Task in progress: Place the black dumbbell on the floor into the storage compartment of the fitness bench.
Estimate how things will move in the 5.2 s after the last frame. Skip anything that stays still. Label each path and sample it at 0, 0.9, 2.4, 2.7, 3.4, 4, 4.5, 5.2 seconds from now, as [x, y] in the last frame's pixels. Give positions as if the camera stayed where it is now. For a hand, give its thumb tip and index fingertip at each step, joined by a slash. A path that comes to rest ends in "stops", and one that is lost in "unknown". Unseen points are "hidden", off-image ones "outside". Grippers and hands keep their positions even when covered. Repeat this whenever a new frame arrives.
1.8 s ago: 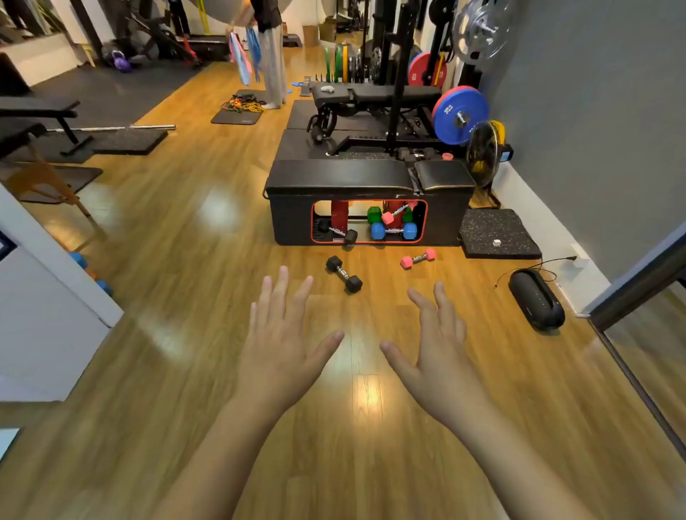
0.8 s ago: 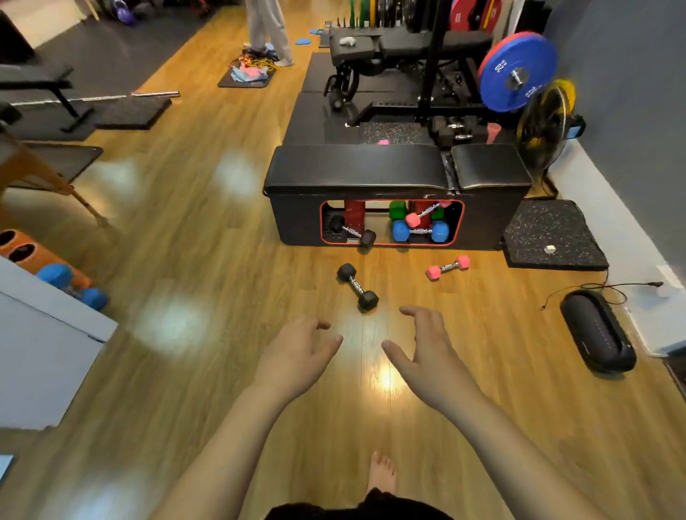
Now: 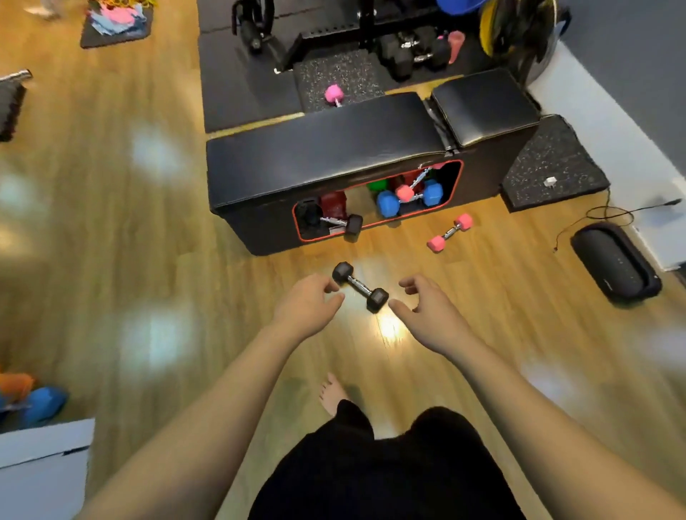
black hex dumbbell: [360, 287] [360, 287] hidden [346, 253] [344, 234] [339, 211] [340, 223] [341, 209]
left hand: [342, 291]/[336, 290] [348, 250]/[349, 254] unknown
right hand: [390, 300]/[399, 285] [370, 257]/[367, 255] unknown

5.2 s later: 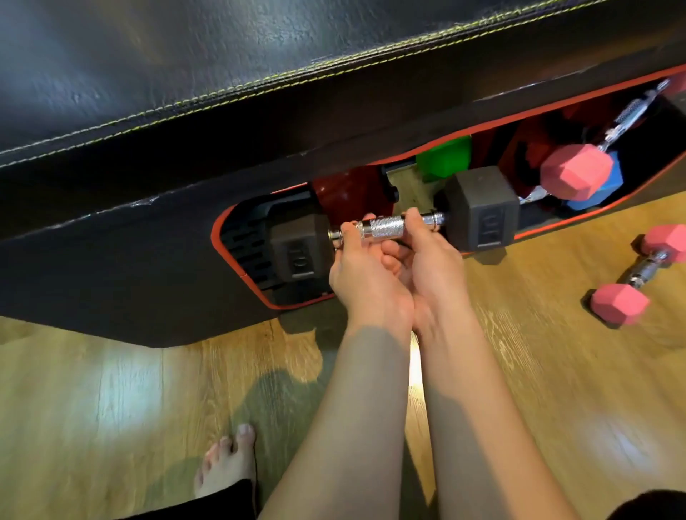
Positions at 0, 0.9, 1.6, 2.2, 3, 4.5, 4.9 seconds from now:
black hex dumbbell: [387, 227] [370, 208] [365, 206] [360, 189] [353, 186] [355, 186] [359, 185]
left hand: [351, 225]/[374, 221] [361, 234]/[365, 213] [343, 216]/[346, 209] [351, 214]/[349, 199] [329, 196]/[269, 240] [347, 247]/[285, 213] [373, 244]/[332, 189]
right hand: [404, 212]/[391, 225] [378, 218]/[375, 214] [385, 191]/[374, 203] [371, 201]/[365, 192] [378, 194]/[441, 148] [416, 219]/[440, 153] [425, 220]/[438, 149]

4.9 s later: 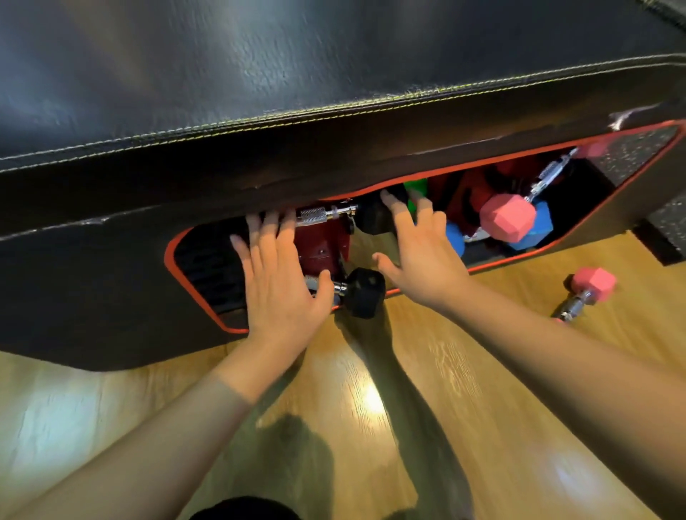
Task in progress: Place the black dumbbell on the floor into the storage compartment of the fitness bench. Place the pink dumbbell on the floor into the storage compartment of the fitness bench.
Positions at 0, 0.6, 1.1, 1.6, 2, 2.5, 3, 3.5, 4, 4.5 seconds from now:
coral pink hex dumbbell: [572, 307] [572, 307] [572, 307] [572, 309] [473, 350] [473, 348] [492, 306] [513, 223] [518, 216] [504, 234]
left hand: [326, 272]/[289, 219] [517, 311]/[517, 293] [531, 338]/[534, 325] [507, 350]/[508, 335] [458, 376]/[458, 334] [443, 381]/[430, 340] [465, 325]/[457, 286] [466, 253]/[454, 212] [479, 250]/[455, 215] [480, 247]/[465, 213]
right hand: [375, 252]/[388, 190] [521, 307]/[543, 265] [555, 353]/[570, 320] [535, 341]/[552, 321] [477, 346]/[470, 340] [508, 351]/[532, 329] [532, 311]/[554, 302] [554, 222]/[583, 206] [554, 210]/[586, 188] [534, 235]/[557, 225]

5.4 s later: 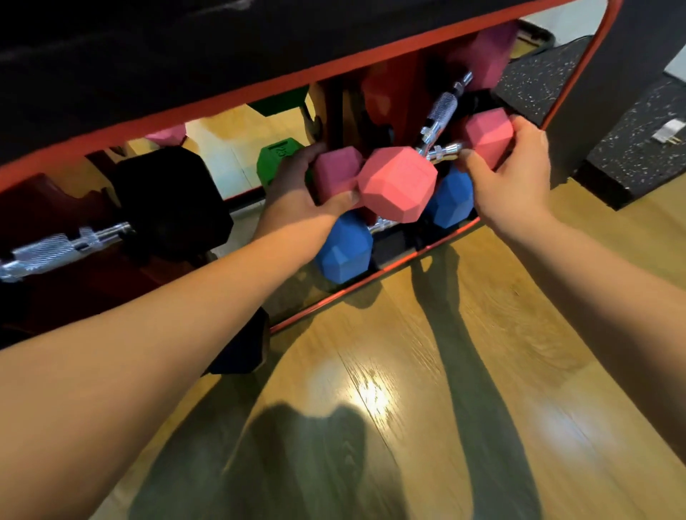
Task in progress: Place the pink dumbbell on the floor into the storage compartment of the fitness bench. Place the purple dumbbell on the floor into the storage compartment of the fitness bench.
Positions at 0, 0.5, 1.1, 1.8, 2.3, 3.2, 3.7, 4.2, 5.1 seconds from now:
coral pink hex dumbbell: [427, 157] [415, 159] [411, 159] [411, 159] [409, 159] [419, 157] [421, 156] [419, 154] [402, 164]
left hand: [357, 192]/[322, 145] [375, 214]/[346, 171] [366, 198]/[334, 163] [365, 201]/[335, 165] [365, 197]/[335, 168] [367, 192]/[355, 197] [363, 195]/[340, 175] [365, 194]/[342, 174] unknown
right hand: [465, 148]/[503, 122] [427, 168]/[483, 118] [432, 167]/[483, 112] stops

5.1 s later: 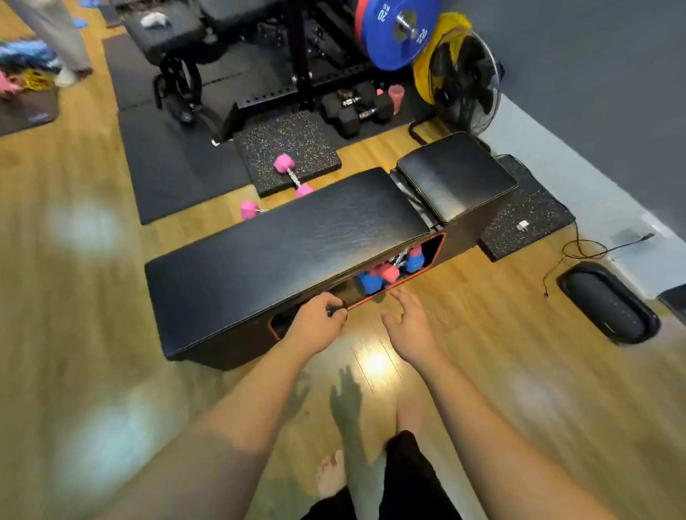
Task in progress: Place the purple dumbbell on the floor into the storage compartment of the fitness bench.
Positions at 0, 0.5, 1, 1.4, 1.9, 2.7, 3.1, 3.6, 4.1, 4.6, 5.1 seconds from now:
left hand: [344, 311]/[342, 305] [294, 427]/[295, 419] outside outside outside outside outside [27, 96]/[33, 100] [127, 45]/[131, 47] [181, 42]/[185, 45] [226, 72]/[225, 72]
right hand: [382, 314]/[388, 292] [361, 403]/[360, 380] [254, 518]/[250, 488] outside outside outside outside [57, 124]/[59, 122] [147, 64]/[151, 65] [191, 53]/[195, 53] [223, 82]/[227, 84]

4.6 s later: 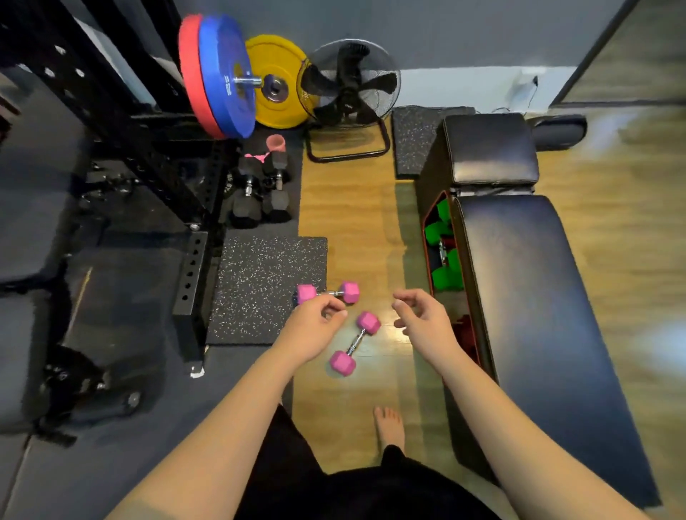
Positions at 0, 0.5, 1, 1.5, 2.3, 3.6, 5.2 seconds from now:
purple-pink hex dumbbell: [356, 342] [356, 342] [356, 342] [358, 335] [362, 339] [392, 343] [451, 338]
left hand: [345, 313]/[346, 310] [342, 281]/[342, 283] [364, 314]/[363, 314] [362, 352]/[354, 329] [344, 366]/[352, 347] [386, 331]/[386, 311] [445, 323]/[449, 303]
right hand: [397, 303]/[394, 299] [393, 290]/[392, 286] [382, 299]/[384, 297] [362, 321]/[372, 309] [367, 329]/[379, 315] [394, 356]/[412, 369] unknown

